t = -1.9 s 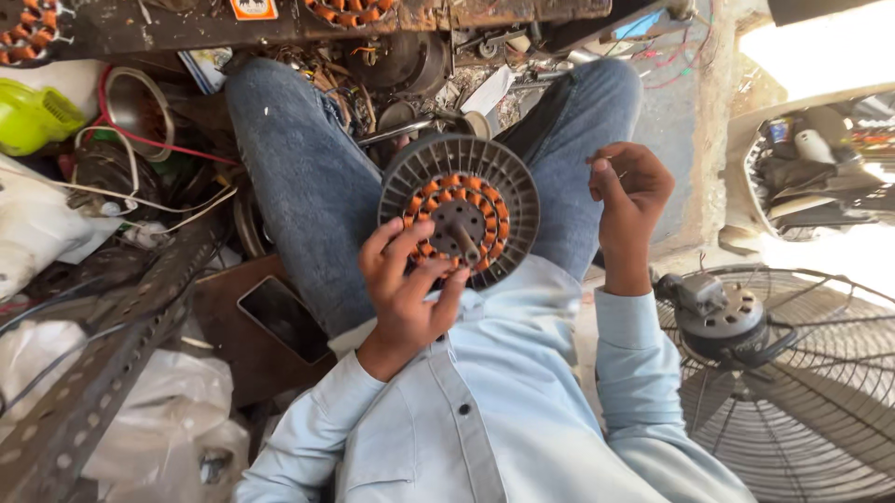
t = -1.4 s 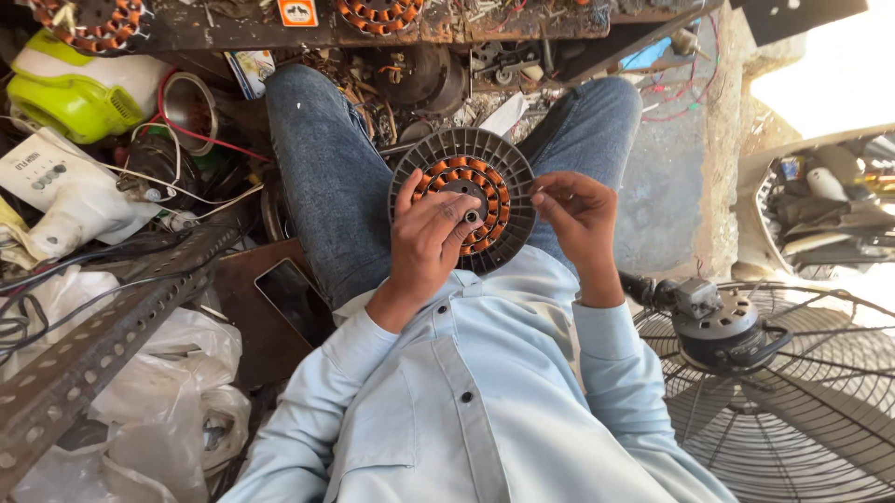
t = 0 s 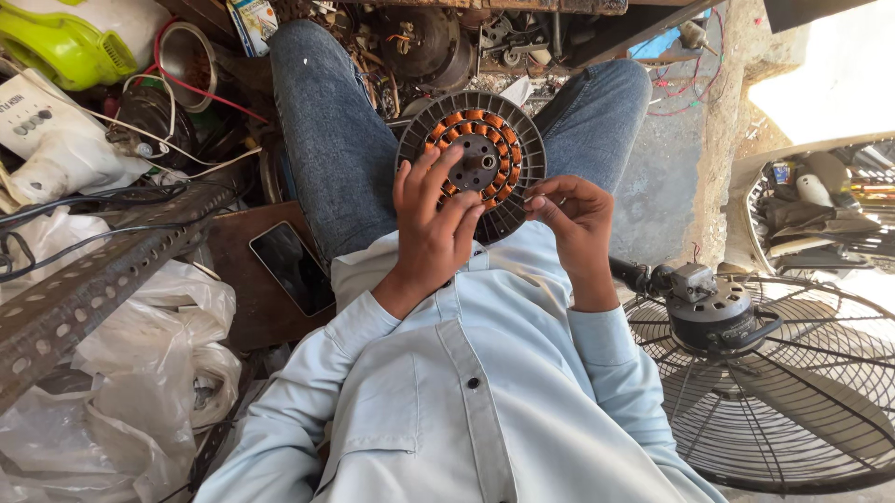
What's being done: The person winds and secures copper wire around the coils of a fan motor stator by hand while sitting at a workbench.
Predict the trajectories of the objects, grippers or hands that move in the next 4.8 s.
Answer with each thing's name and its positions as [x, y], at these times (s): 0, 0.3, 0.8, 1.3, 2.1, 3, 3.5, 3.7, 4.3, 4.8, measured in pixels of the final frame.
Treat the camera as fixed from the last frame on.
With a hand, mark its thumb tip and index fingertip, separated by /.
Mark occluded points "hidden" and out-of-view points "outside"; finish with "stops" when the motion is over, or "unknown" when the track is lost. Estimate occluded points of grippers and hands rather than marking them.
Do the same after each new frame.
thin wooden stick: [531, 200] [528, 197] [508, 198] [504, 197] [499, 196] [485, 202] [484, 201] [485, 201] [484, 201] hidden
left hand: [479, 207]/[472, 201] [468, 212]/[462, 195] [489, 205]/[492, 194] [492, 204]/[490, 193] [485, 208]/[480, 193] [477, 209]/[472, 200] stops
right hand: [534, 198]/[537, 193] [534, 195]/[537, 190] [518, 196]/[520, 191] [510, 198]/[511, 191] [506, 199]/[509, 191] [486, 205]/[491, 197] stops

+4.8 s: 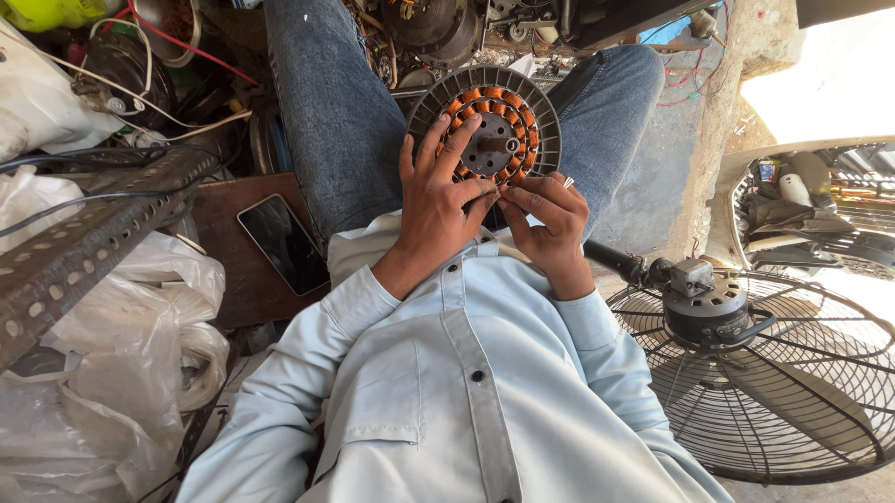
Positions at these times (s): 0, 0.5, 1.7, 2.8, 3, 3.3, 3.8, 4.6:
thin wooden stick: hidden hidden hidden hidden hidden [602, 132] [540, 189] [533, 187]
left hand: [496, 200]/[492, 190] [494, 199]/[492, 185] [495, 180]/[489, 161] [500, 193]/[489, 173] [509, 194]/[501, 178] [517, 194]/[514, 183] stops
right hand: [501, 196]/[504, 190] [510, 194]/[513, 176] [585, 0]/outside unknown

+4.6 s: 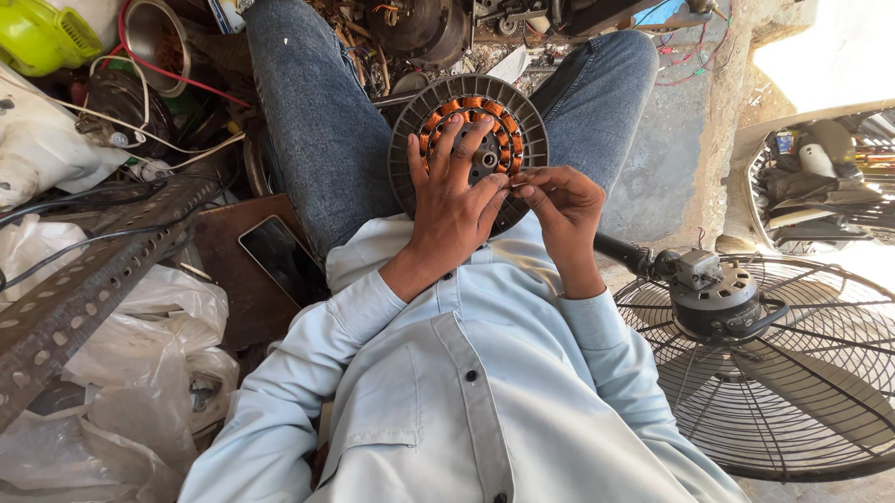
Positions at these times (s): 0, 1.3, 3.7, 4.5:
thin wooden stick: [517, 186] [499, 189] hidden hidden
left hand: [505, 194]/[503, 185] [489, 203]/[491, 185] [496, 178]/[490, 177] [508, 183]/[501, 173]
right hand: [524, 189]/[529, 183] [497, 196]/[502, 180] unknown

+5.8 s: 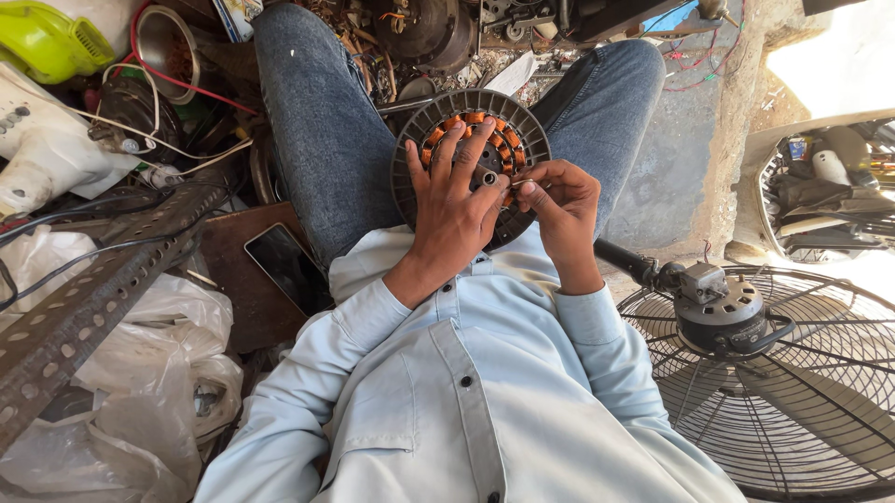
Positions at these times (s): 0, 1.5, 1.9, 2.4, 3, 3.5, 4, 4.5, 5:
thin wooden stick: hidden hidden hidden hidden hidden hidden [546, 176] [543, 183] [522, 191]
left hand: [504, 195]/[505, 186] [501, 207]/[495, 190] [502, 212]/[492, 189] [502, 206]/[481, 197] [499, 207]/[479, 203] [498, 210]/[479, 203] [508, 217]/[508, 203] [497, 212]/[490, 198] [503, 203]/[498, 197]
right hand: [524, 185]/[527, 181] [522, 185]/[526, 181] outside outside outside outside [561, 171]/[564, 164] [548, 187]/[549, 179] [529, 192]/[530, 187]

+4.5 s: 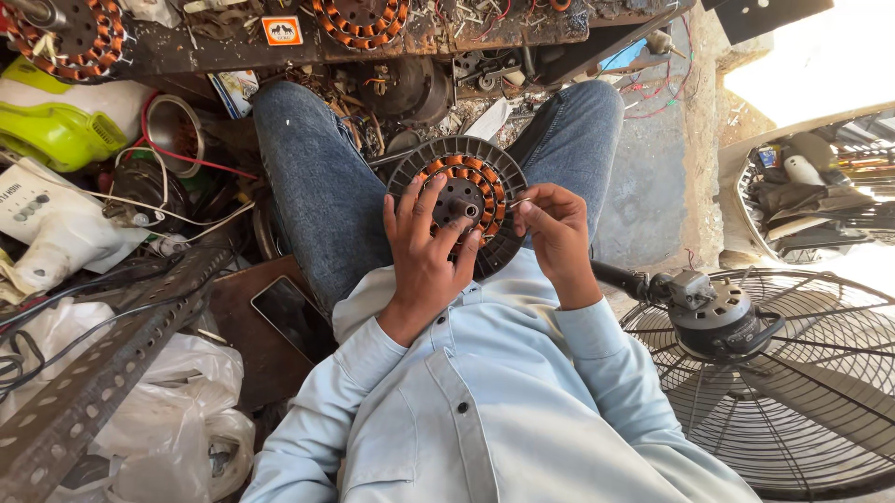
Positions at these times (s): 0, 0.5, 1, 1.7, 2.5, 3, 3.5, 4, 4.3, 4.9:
thin wooden stick: [519, 203] [501, 213] [502, 209] [500, 209] [507, 206] [502, 209] [496, 213] hidden hidden hidden
right hand: [524, 206]/[525, 199] [508, 213]/[508, 208] [509, 209]/[510, 205] [506, 211]/[508, 205] [510, 210]/[512, 204] [509, 211]/[511, 205] [501, 214]/[504, 208] [486, 222]/[487, 211] [487, 226]/[491, 215] [502, 218]/[504, 207]

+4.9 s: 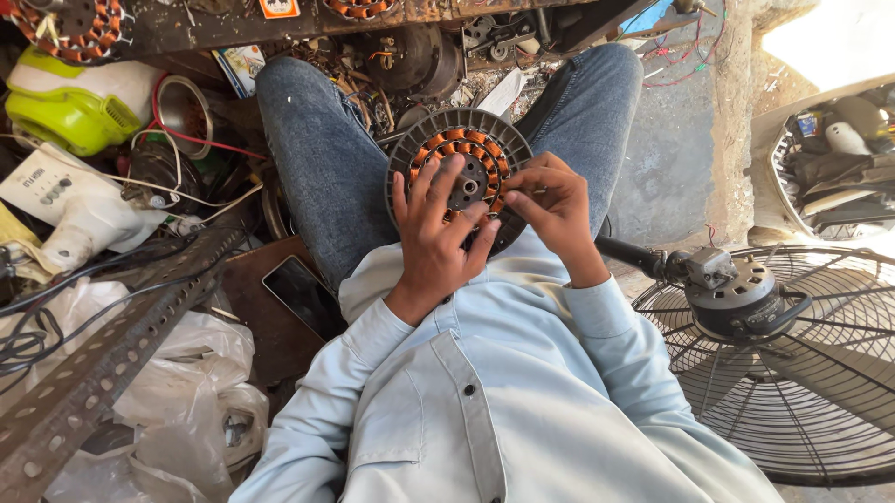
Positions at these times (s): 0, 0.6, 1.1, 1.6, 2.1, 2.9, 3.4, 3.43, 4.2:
right hand: [507, 195]/[509, 184] [495, 206]/[500, 188] [492, 210]/[498, 202] [495, 213]/[501, 207] [498, 216]/[503, 211] [501, 197]/[497, 189] [490, 204]/[488, 194] [489, 205]/[489, 194] [498, 228]/[488, 217]

